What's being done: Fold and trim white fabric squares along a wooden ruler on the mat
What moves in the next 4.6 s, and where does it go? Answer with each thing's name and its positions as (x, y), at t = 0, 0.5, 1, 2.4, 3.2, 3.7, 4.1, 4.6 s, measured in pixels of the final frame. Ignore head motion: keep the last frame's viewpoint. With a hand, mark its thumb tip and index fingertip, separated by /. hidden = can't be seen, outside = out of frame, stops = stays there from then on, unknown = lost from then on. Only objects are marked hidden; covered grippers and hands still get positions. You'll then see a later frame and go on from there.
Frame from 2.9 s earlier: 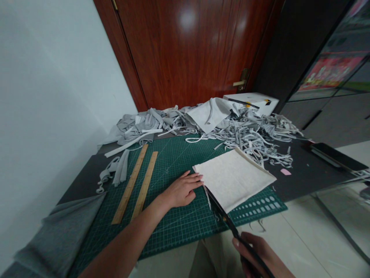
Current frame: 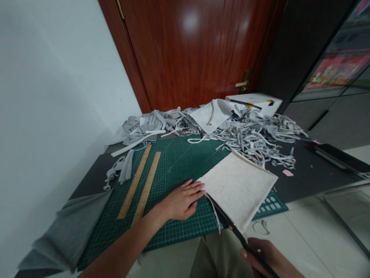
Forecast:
black tailor's scissors: (239, 236) (238, 233) (239, 233) (235, 229) (234, 228) (233, 223) stops
left hand: (195, 205)/(208, 194) (194, 205)/(207, 194) (193, 204)/(206, 192) (190, 201)/(203, 189) (190, 199)/(202, 188) (190, 200)/(201, 188) stops
right hand: (236, 248)/(250, 261) (234, 244)/(245, 258) (233, 248)/(249, 257) (226, 238)/(239, 257) (230, 239)/(244, 265) (228, 227)/(235, 248) (224, 227)/(237, 247) (224, 227)/(235, 240)

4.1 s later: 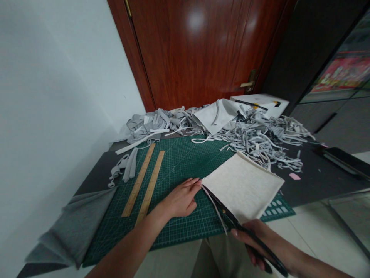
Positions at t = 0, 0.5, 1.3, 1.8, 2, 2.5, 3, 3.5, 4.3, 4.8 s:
white fabric square: (243, 188) (243, 187) (241, 187) (241, 187) (241, 187) (241, 187) (241, 187) (241, 187) (244, 187) (234, 186)
black tailor's scissors: (238, 225) (238, 223) (232, 218) (229, 216) (229, 216) (242, 222) (275, 184) (296, 160) (288, 163) (302, 167)
thin white fabric strip: (217, 209) (217, 209) (214, 208) (213, 207) (213, 207) (212, 206) (188, 132) (233, 126) hidden hidden
left hand: (193, 201)/(204, 185) (192, 201)/(205, 185) (196, 203)/(201, 189) (196, 203)/(201, 190) (196, 203)/(201, 190) (196, 197)/(195, 196) (187, 134)/(180, 140) (227, 133)/(227, 132) (207, 187)/(204, 183) (195, 176)/(192, 172)
right hand: (230, 229)/(243, 249) (230, 229)/(240, 243) (226, 219)/(234, 240) (223, 217)/(233, 237) (222, 219)/(232, 235) (237, 236)/(254, 241) unknown

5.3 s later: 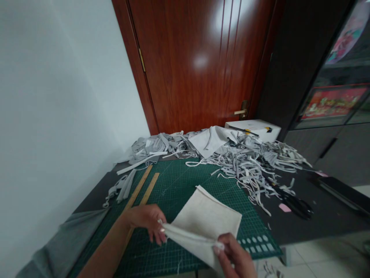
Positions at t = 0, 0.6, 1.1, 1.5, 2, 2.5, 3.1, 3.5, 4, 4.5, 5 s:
white fabric square: (203, 224) (217, 215) (214, 217) (208, 224) (193, 222) (191, 225) (191, 224) (195, 224) (198, 212) (199, 217) (199, 213)
left hand: (164, 232)/(166, 236) (203, 201)/(201, 198) (195, 196)/(194, 191) (205, 209)/(211, 188) (203, 192)/(196, 192) (199, 191)/(200, 193) (199, 186)/(200, 193) (202, 191)/(201, 186) (201, 194)/(203, 186) (205, 180)/(205, 184) (213, 189)/(205, 180)
right hand: (220, 238)/(218, 241) (237, 197)/(233, 197) (232, 198)/(238, 201) (222, 198)/(220, 198) (201, 189)/(200, 186) (204, 193)/(199, 193) (202, 188)/(200, 191) (202, 186)/(202, 190) (206, 181)/(205, 182) (208, 186)/(206, 186) (205, 178)/(204, 181)

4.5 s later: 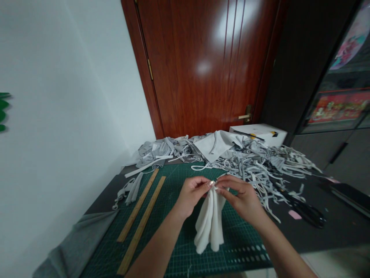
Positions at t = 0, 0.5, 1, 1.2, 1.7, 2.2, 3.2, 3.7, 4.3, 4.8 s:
white fabric square: (210, 219) (210, 215) (204, 202) (201, 203) (222, 218) (209, 197) (206, 221) (207, 216) (199, 202) (208, 211)
left hand: (215, 183)/(214, 187) (222, 192)/(214, 183) (209, 176)/(208, 178) (184, 164)/(184, 170) (218, 214)/(225, 195) (206, 188)/(206, 185) (202, 189)/(204, 180) (210, 195)/(211, 195) (183, 174)/(184, 177) (207, 186)/(205, 181)
right hand: (218, 189)/(215, 189) (214, 181)/(212, 184) (211, 192)/(212, 188) (217, 200)/(223, 208) (219, 207)/(231, 220) (220, 201)/(214, 197) (209, 192)/(212, 201) (209, 192)/(212, 202) (214, 199)/(217, 204) (205, 187)/(205, 190)

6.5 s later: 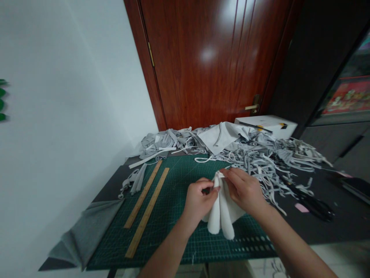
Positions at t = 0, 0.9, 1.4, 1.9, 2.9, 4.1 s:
white fabric square: (221, 206) (222, 204) (219, 206) (223, 200) (214, 211) (217, 212)
left hand: (219, 188)/(219, 194) (214, 194)/(216, 190) (218, 194)/(215, 195) (221, 201)/(226, 201) (215, 185)/(215, 183) (212, 185)/(215, 181)
right hand: (228, 179)/(218, 175) (226, 177)/(217, 173) (222, 178)/(214, 173) (222, 176)/(215, 173) (218, 187)/(216, 185) (218, 183)/(214, 183)

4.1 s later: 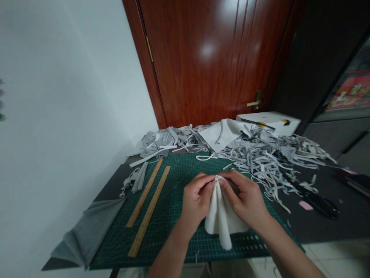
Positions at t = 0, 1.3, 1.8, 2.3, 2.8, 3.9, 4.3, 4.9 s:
white fabric square: (221, 212) (220, 203) (219, 202) (217, 201) (217, 206) (218, 202) (215, 208) (217, 206)
left hand: (216, 184)/(219, 179) (214, 190)/(213, 180) (214, 183)/(214, 186) (215, 192)/(216, 177) (216, 179)/(214, 184) (210, 194)/(210, 189) (210, 197)/(215, 198) (225, 194)/(216, 198)
right hand: (221, 181)/(217, 181) (214, 169)/(211, 168) (214, 168)/(212, 168) (211, 169)/(209, 168) (211, 168)/(208, 168) (216, 168)/(214, 167) (214, 168)/(214, 168) (217, 168)/(215, 167)

